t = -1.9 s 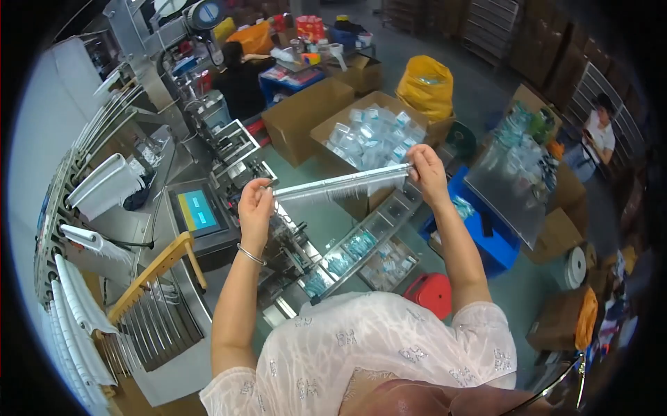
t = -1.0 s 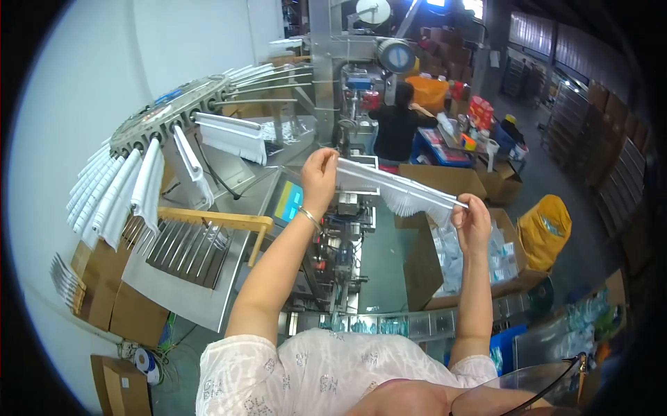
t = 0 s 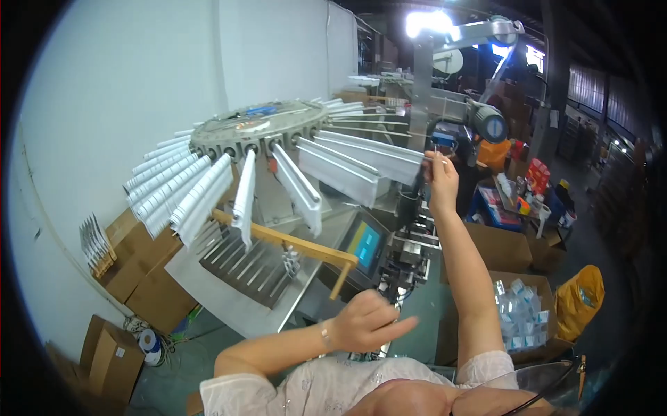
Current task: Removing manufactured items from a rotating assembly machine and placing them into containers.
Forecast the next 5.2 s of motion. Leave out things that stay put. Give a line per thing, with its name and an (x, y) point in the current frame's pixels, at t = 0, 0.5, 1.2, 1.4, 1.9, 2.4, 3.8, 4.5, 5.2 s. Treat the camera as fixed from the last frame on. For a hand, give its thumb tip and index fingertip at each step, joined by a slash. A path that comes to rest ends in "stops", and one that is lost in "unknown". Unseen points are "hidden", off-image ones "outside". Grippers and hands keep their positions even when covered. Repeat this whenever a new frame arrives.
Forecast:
metal rod carrying white floss picks: (375, 147) (373, 146) (385, 151) (416, 160) (465, 221) (345, 266) (337, 276) (406, 305) (230, 309)
left hand: (395, 325)/(415, 320) (273, 318)/(277, 316) (274, 319)/(276, 319) (274, 319)/(276, 318) (296, 309)/(303, 303) (300, 300)/(304, 275) (291, 306)/(297, 282) (403, 323)/(408, 301) (308, 270)/(317, 259)
right hand: (439, 153)/(428, 154) (443, 150)/(432, 163) (460, 159)/(448, 167) (491, 168)/(479, 173) (538, 235)/(525, 242) (421, 175)/(414, 173) (382, 266)/(387, 268) (364, 358)/(374, 352) (227, 386)/(237, 383)

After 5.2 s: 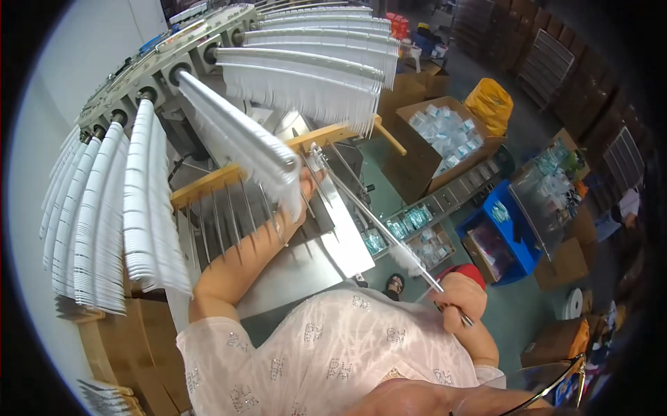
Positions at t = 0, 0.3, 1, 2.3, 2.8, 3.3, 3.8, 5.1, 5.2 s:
metal rod carrying white floss picks: (390, 237) (375, 244) (323, 285) (246, 242) stops
empty wooden rack with metal prongs: (261, 161) (261, 161) (261, 161) (189, 299) (97, 328) (93, 320) (93, 320) hidden hidden
wooden pronged rack with white floss picks: hidden hidden hidden hidden (112, 385) (112, 385) (95, 363) (156, 279) (168, 255)
left hand: (321, 171)/(315, 157) (314, 159)/(315, 159) (271, 298)/(275, 288) (114, 320)/(112, 313) (189, 387)/(188, 384) (213, 406)/(213, 403) (172, 397)/(171, 392) (104, 303)/(110, 296) (119, 294)/(124, 287)
right hand: (446, 307)/(440, 297) (417, 293)/(412, 288) (375, 272)/(366, 275) (306, 285)/(293, 264) (117, 317)/(120, 314) (128, 369)/(136, 371) (117, 349)/(120, 350) (316, 226)/(316, 216) (350, 193)/(348, 189)

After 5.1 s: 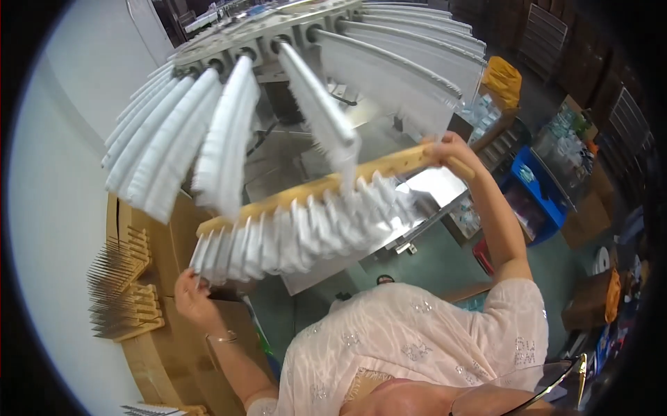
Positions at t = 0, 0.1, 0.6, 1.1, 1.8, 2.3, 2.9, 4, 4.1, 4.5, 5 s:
wooden pronged rack with white floss picks: (321, 189) (336, 165) (346, 118) (311, 122) (299, 126) (315, 129) (307, 120) (310, 125) (312, 126) (311, 128) (319, 132)
left hand: (183, 281)/(190, 272) (211, 261)/(216, 253) (219, 259)/(215, 252) (235, 195)/(239, 190) (252, 183)/(254, 179) (259, 201)/(261, 196) (265, 172)/(263, 169) (273, 185)/(271, 178) (276, 192)/(274, 186) (270, 200)/(269, 193) (261, 216)/(257, 211)
right hand: (430, 149)/(425, 145) (442, 129)/(438, 129) (433, 85)/(427, 85) (424, 83)/(415, 82) (426, 78)/(416, 76) (429, 96)/(426, 88) (417, 93)/(412, 90) (412, 74)/(405, 75) (411, 73)/(404, 74) (422, 94)/(417, 90) (412, 93)/(404, 90)

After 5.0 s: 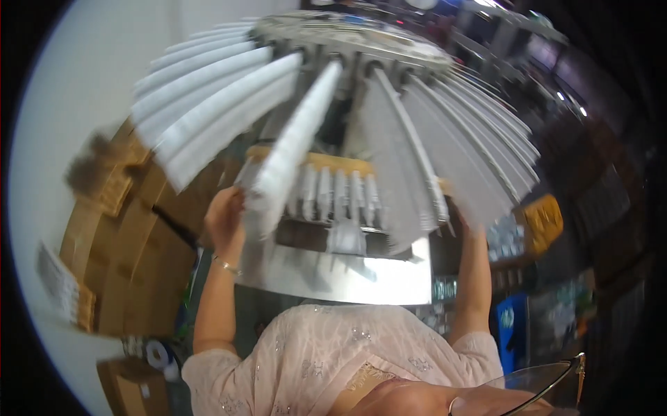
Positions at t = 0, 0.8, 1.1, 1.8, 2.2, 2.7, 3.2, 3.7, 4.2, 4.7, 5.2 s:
metal rod carrying white floss picks: (344, 229) (344, 229) (324, 226) (205, 249) (211, 280) (180, 259) (158, 231) (184, 245) (206, 259) (180, 242) (227, 290)
wooden pronged rack with white floss picks: (344, 164) (331, 164) (322, 158) stops
left hand: (238, 198)/(239, 192) (194, 199)/(191, 185) (257, 231)/(256, 217) (229, 255)/(238, 254) (226, 172)/(237, 168) (241, 163)/(250, 167) (232, 182)/(242, 184) (253, 168)/(257, 172) (238, 206)/(250, 200) (254, 200)/(254, 166) (236, 243)/(246, 215)
right hand: (454, 186)/(450, 177) (433, 193)/(424, 190) (392, 241)/(392, 227) (280, 315)/(273, 308) (219, 368)/(215, 355) (195, 345)/(187, 331) (197, 296)/(186, 282) (200, 332)/(184, 317) (216, 343)/(204, 333) (215, 330)/(208, 317) (279, 394)/(285, 389)

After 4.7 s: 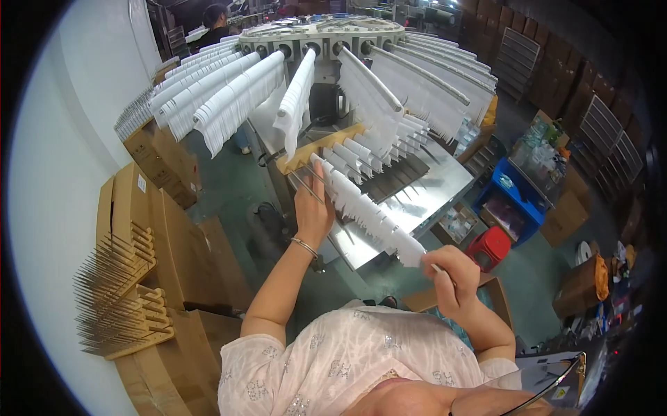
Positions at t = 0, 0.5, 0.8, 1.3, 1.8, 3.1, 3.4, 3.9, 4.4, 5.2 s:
metal rod carrying white floss picks: (378, 219) (413, 234) (431, 245) (438, 239) (493, 192) (520, 131) (510, 120) (489, 103) (480, 87) (457, 67)
left hand: (325, 193)/(319, 161) (354, 226)/(360, 189) (369, 212)/(390, 186) (384, 240)/(373, 253) (474, 219)/(478, 228) (485, 113)/(484, 111) (476, 105)/(475, 103) (458, 92)/(457, 91) (457, 78)/(454, 77) (431, 59)/(430, 59)
right hand: (436, 267)/(429, 258) (481, 282)/(479, 275) (497, 274)/(495, 266) (495, 218)/(491, 213) (467, 238)/(473, 235) (549, 138)/(547, 136) (538, 127)/(536, 127) (514, 104)/(512, 104) (501, 84)/(499, 84) (481, 69)/(477, 69)

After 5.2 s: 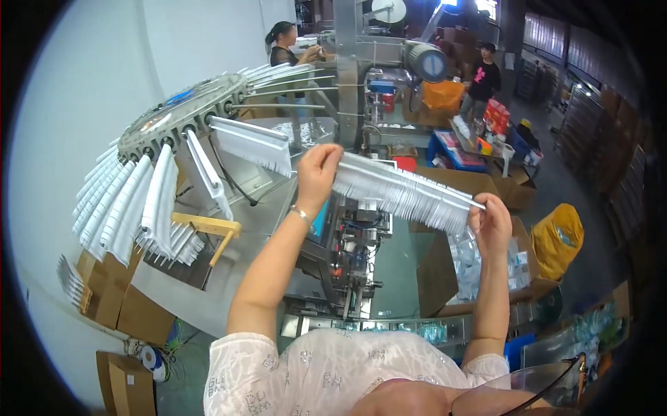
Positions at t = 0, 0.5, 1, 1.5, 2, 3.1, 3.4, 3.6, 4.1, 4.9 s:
metal rod carrying white floss picks: (409, 179) (370, 115) (302, 106) (299, 110) (302, 108) (303, 108) (307, 107) (304, 106) (307, 108) (322, 111)
left hand: (336, 151)/(339, 150) (314, 135)/(304, 110) (292, 281)/(298, 272) (245, 304)/(246, 302) stops
right hand: (493, 200)/(481, 197) (452, 125)/(437, 123) (384, 101)/(368, 107) (379, 99)/(365, 115) (384, 100)/(369, 114) (386, 98)/(371, 112) (391, 98)/(377, 112) (389, 96)/(375, 111) (389, 99)/(374, 111) (408, 102)/(394, 115)

